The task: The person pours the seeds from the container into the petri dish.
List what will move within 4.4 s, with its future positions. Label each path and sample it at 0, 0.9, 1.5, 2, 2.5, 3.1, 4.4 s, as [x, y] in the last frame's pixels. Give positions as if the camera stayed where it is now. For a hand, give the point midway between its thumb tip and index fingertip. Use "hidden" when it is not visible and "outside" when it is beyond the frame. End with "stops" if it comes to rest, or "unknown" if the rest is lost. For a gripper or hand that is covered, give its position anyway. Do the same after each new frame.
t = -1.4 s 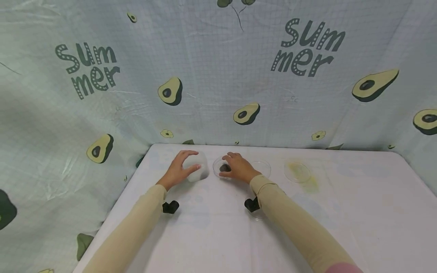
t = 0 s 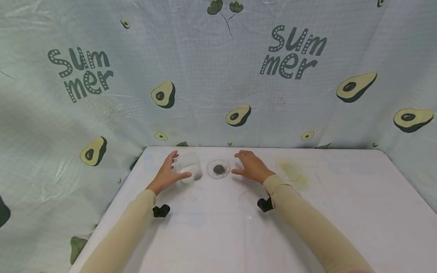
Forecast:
clear plastic seed container: [188, 168] [188, 168] [188, 168] [189, 166] [189, 167] [190, 167] [193, 157]
left hand: [181, 161] [182, 164] [183, 165] [184, 165] [184, 165] [184, 165] [188, 154]
right hand: [231, 164] [238, 165] [244, 165] [247, 166] stops

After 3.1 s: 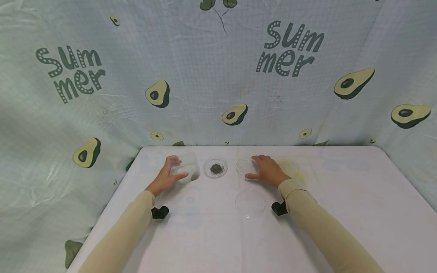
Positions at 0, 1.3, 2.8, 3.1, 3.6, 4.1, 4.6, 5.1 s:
clear plastic seed container: [186, 167] [189, 157] [205, 154] [207, 153] [210, 153] [214, 155] [217, 156] [220, 157]
left hand: [180, 165] [184, 154] [200, 152] [202, 150] [205, 151] [208, 152] [212, 153] [216, 154]

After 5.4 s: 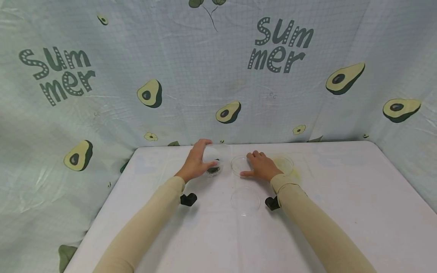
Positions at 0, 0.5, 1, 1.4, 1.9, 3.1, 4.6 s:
clear plastic seed container: [216, 156] [221, 157] [223, 157] [225, 156] [228, 156] [232, 156] hidden
left hand: [212, 153] [216, 153] [219, 153] [221, 153] [223, 153] [228, 154] unknown

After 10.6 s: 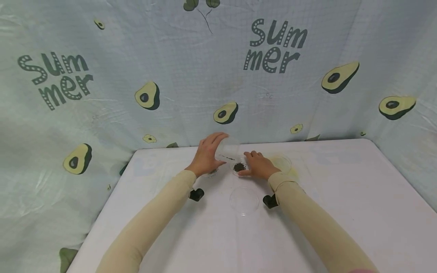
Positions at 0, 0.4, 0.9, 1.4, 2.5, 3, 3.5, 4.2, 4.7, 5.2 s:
clear plastic seed container: [227, 149] [221, 147] [213, 148] [205, 150] [189, 156] [183, 161] [180, 167] [181, 172] stops
left hand: [224, 149] [218, 147] [208, 147] [201, 147] [184, 154] [179, 160] [175, 164] [176, 169] [175, 166] [181, 165]
right hand: [239, 164] [238, 163] [239, 162] [237, 164] [236, 170] [235, 174] [236, 178] [235, 183] [237, 189] [238, 199]

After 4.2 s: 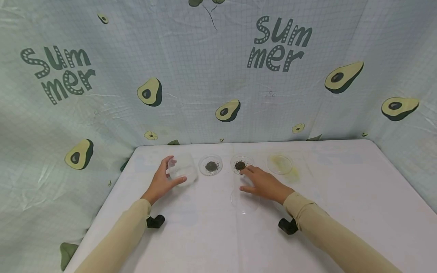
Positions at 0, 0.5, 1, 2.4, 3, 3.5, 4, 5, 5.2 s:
clear petri dish lid: [245, 198] [245, 198] [245, 198] [243, 196] [244, 191] [244, 186] [245, 184] [245, 180] [245, 179]
right hand: [237, 182] [238, 187] [239, 197] [238, 197] [239, 191] [239, 187] [239, 184] [240, 181] [240, 180]

